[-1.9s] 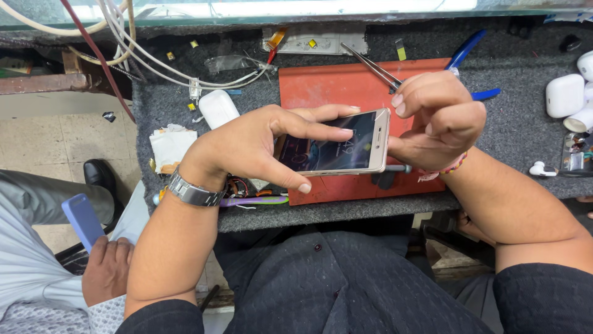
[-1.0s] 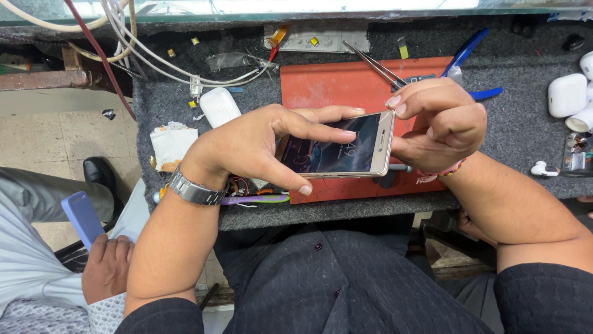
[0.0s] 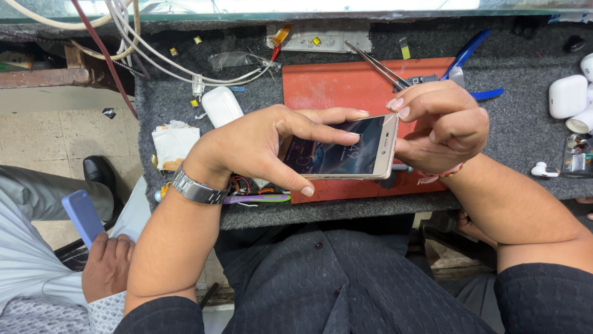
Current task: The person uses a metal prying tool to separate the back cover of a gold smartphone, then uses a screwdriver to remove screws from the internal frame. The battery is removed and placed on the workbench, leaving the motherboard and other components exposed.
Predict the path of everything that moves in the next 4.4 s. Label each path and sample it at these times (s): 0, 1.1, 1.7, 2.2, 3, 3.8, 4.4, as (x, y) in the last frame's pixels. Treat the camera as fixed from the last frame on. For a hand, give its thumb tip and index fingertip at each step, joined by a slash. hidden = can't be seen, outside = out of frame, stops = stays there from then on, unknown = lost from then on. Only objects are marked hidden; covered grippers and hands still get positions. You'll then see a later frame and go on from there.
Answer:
gold smartphone body: (339, 148) (386, 144) (382, 127) (369, 128) (340, 116) (339, 112) (335, 110)
gold phone back cover: hidden (392, 156) (387, 131) (381, 137) (365, 144) (358, 149) (355, 148)
left hand: (305, 197)/(356, 144) (370, 177)/(401, 133) (382, 128)/(397, 118) (364, 120)/(382, 118) (330, 136)/(356, 104) stops
right hand: (381, 152)/(431, 140) (411, 146)/(455, 144) (418, 122)/(435, 101) (415, 122)/(425, 104) (409, 119)/(411, 111) (383, 136)/(363, 113) (375, 135)/(359, 111)

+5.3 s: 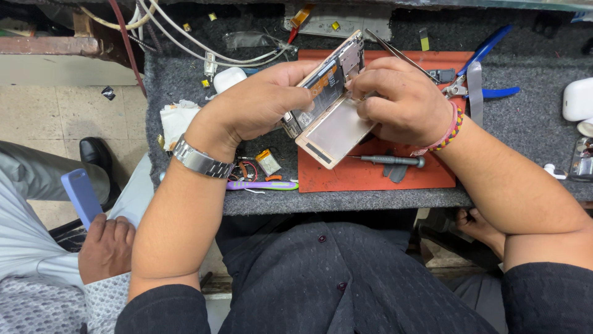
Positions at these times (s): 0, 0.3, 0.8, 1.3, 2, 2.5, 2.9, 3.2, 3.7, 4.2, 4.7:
gold smartphone body: (324, 83) (321, 84) (327, 89) (324, 87) (327, 84) (316, 61) (312, 53) (312, 52) (314, 53) (346, 48) (343, 52)
gold phone back cover: (341, 125) (339, 127) (342, 139) (339, 136) (340, 136) (346, 119) (346, 107) stops
silver-blue precision screwdriver: (387, 160) (387, 160) (387, 160) (387, 160) (387, 160) (387, 160) (387, 160) (387, 160) (387, 160) (387, 160) (399, 152)
left hand: (314, 109)/(351, 76) (313, 109)/(351, 77) (319, 100)/(348, 89) (317, 91)/(335, 97) (320, 92)/(345, 89) (300, 75)/(340, 53) (287, 63)/(331, 39) (286, 63)/(330, 44) (291, 63)/(328, 52) (316, 78)/(362, 16) outside/(383, 26)
right hand: (363, 112)/(363, 109) (363, 115)/(365, 111) (360, 142)/(375, 124) (354, 149)/(371, 127) (367, 140)/(371, 127) (375, 125)/(377, 121) (375, 136)/(376, 107) (419, 67)/(432, 61) (346, 120)/(338, 110) (447, 68)/(457, 56) (423, 159)/(423, 141)

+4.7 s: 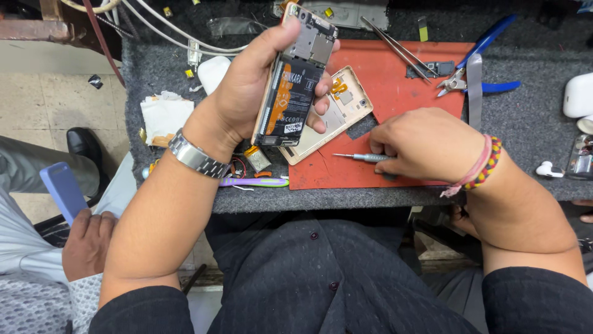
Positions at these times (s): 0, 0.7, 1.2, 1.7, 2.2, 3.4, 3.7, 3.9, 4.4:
gold smartphone body: (296, 79) (312, 111) (311, 115) (309, 118) (309, 138) (300, 123) (297, 122) (297, 122) (291, 111)
silver-blue precision screwdriver: (372, 158) (373, 95) (369, 100) (365, 102) (359, 114) (357, 108) (354, 108) (354, 108) (357, 102)
left hand: (286, 13)/(333, 56) (301, 23)/(341, 97) (301, 33)/(341, 104) (302, 36)/(338, 105) (312, 63)/(335, 105) (301, 51)/(328, 99) (298, 48)/(327, 98) (297, 48)/(328, 99) (284, 28)/(329, 86)
right hand: (381, 172)/(382, 154) (376, 105)/(381, 86) (372, 108)/(378, 90) (368, 109)/(373, 93) (369, 125)/(366, 110) (356, 125)/(361, 92) (355, 127)/(358, 92) (355, 121)/(357, 93) (367, 116)/(367, 99)

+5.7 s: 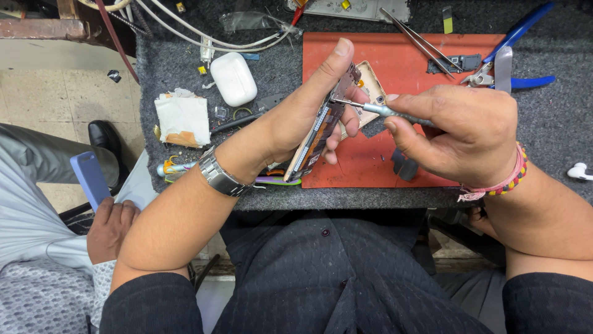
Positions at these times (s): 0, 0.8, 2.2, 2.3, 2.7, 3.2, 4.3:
gold smartphone body: (322, 125) (314, 138) (312, 133) (313, 132) (313, 133) (312, 129) (314, 115)
silver-blue precision screwdriver: (387, 112) (380, 115) (373, 110) (380, 114) (374, 113) (379, 111) (390, 100)
left hand: (340, 39)/(364, 107) (336, 45)/(350, 96) (336, 42)/(347, 94) (336, 43)/(346, 95) (337, 46)/(346, 97) (334, 41)/(347, 96) (334, 26)/(348, 87)
right hand: (388, 118)/(394, 101) (385, 124)/(385, 105) (390, 127)/(385, 107) (383, 132)/(388, 96) (383, 124)/(383, 109) (380, 133)/(385, 95) (393, 113)/(399, 97)

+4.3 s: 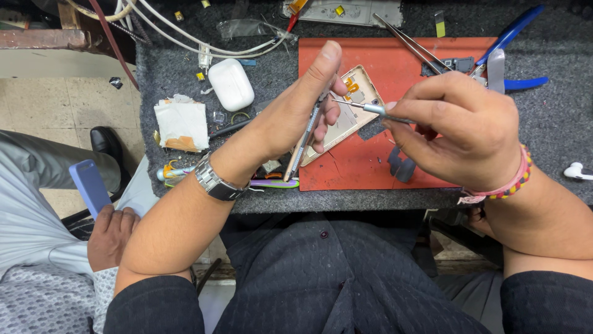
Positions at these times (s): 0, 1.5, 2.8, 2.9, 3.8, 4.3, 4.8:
gold smartphone body: (310, 125) (314, 117) (313, 109) stops
silver-blue precision screwdriver: (383, 110) (386, 108) (385, 101) (380, 99) (386, 99) (390, 96) (413, 76)
left hand: (327, 42)/(343, 96) (318, 24)/(362, 99) (319, 18)/(355, 81) (317, 17)/(354, 80) (315, 15)/(352, 83) (315, 14)/(353, 86) (322, 18)/(354, 90)
right hand: (387, 123)/(391, 108) (388, 118)/(393, 100) (382, 121)/(379, 79) (385, 118)/(377, 77) (383, 112)/(387, 92) (387, 106)/(391, 91) (410, 79)/(422, 69)

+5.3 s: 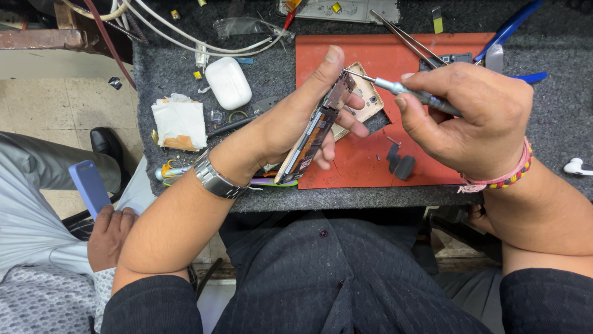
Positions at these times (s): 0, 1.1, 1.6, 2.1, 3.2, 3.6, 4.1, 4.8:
gold smartphone body: (316, 126) (311, 122) (311, 118) (305, 110) (306, 110) (303, 107) (302, 105) (309, 112)
silver-blue precision screwdriver: (403, 91) (397, 91) (398, 84) (403, 78) (401, 79) (401, 80) (399, 82) (389, 86)
left hand: (328, 47)/(358, 109) (321, 42)/(349, 105) (322, 37)/(350, 101) (306, 23)/(347, 93) (303, 18)/(364, 95) (299, 13)/(362, 92) (296, 10)/(361, 88) (310, 28)/(355, 88)
right hand: (399, 91)/(411, 81) (389, 100)/(402, 71) (394, 95)/(401, 64) (402, 84)/(414, 73) (402, 78)/(414, 69) (402, 80)/(409, 70) (398, 79)/(408, 75) (386, 94)/(393, 79)

